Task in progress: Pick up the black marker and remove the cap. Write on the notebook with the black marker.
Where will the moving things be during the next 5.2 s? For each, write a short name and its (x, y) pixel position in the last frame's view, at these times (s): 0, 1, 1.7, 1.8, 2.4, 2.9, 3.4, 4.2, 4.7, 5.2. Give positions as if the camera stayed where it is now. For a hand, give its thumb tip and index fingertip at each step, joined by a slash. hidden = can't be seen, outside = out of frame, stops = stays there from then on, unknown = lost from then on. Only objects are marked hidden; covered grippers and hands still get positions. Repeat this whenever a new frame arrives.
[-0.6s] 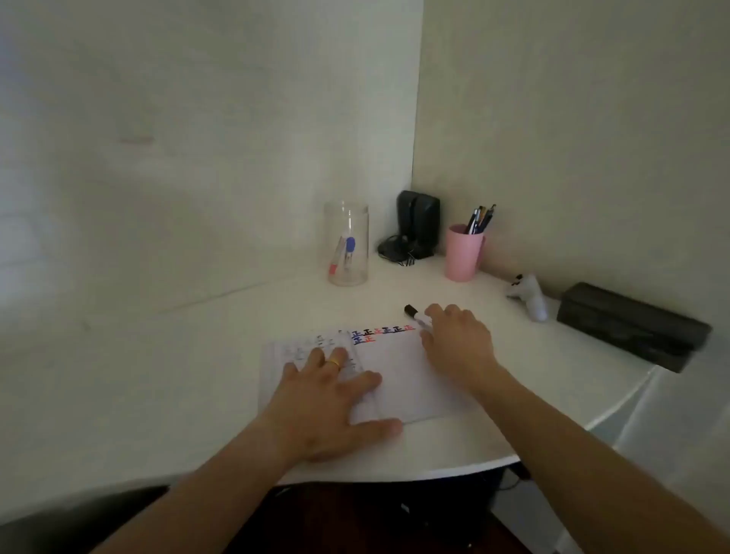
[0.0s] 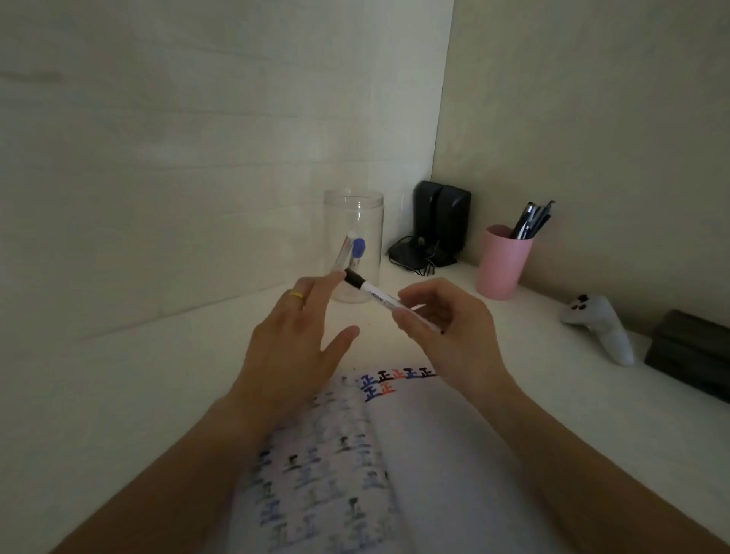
black marker with white barrel: (394, 304) (416, 309) (475, 308) (453, 301) (461, 341) (447, 353) (452, 354) (454, 352) (458, 349) (470, 276)
black marker cap: (354, 279) (382, 341) (300, 301) (326, 322) (357, 352) (357, 352) (358, 352) (358, 353) (359, 353) (350, 344)
left hand: (359, 327)/(343, 276) (384, 320)/(375, 365) (304, 276)/(299, 330) (366, 328)/(338, 348) (399, 423)/(370, 369) stops
right hand: (397, 313)/(400, 297) (408, 298)/(392, 324) (467, 292)/(452, 307) (434, 295)/(425, 311) (422, 360)/(421, 360) (412, 373)/(413, 372) (416, 376)/(417, 376) (416, 375)/(416, 376) (419, 371)/(423, 376) (427, 285)/(435, 279)

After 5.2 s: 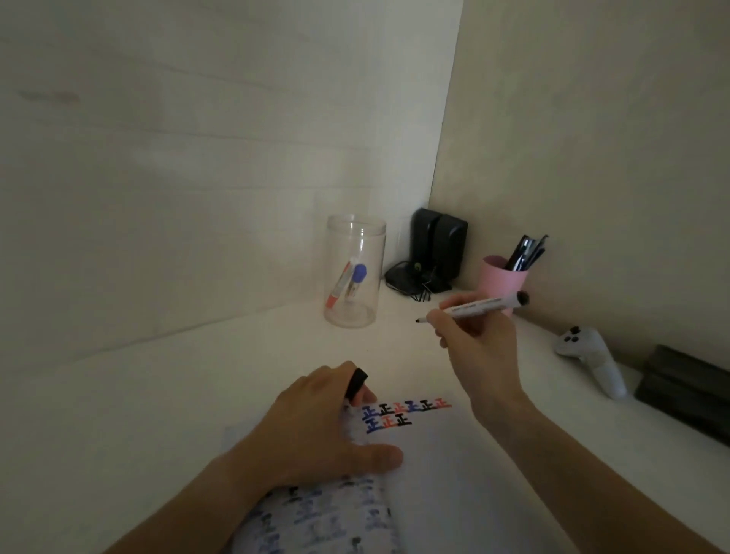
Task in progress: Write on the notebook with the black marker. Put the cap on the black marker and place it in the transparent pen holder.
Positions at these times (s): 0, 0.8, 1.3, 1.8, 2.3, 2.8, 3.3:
black marker with white barrel: (472, 308) (425, 342) (408, 350) (393, 362) (395, 364) (396, 363) (374, 179)
black marker cap: (354, 373) (341, 360) (352, 361) (339, 369) (340, 376) (374, 406) (358, 217)
left hand: (406, 452)/(376, 398) (352, 368)/(344, 343) (359, 370)/(356, 354) (332, 344)/(333, 382) (338, 347)/(319, 397) (336, 351)/(308, 382) (314, 340)/(289, 366)
right hand: (431, 315)/(438, 309) (421, 346)/(407, 338) (406, 351)/(398, 344) (398, 368)/(387, 355) (394, 369)/(382, 355) (399, 357)/(412, 309) (384, 172)/(390, 134)

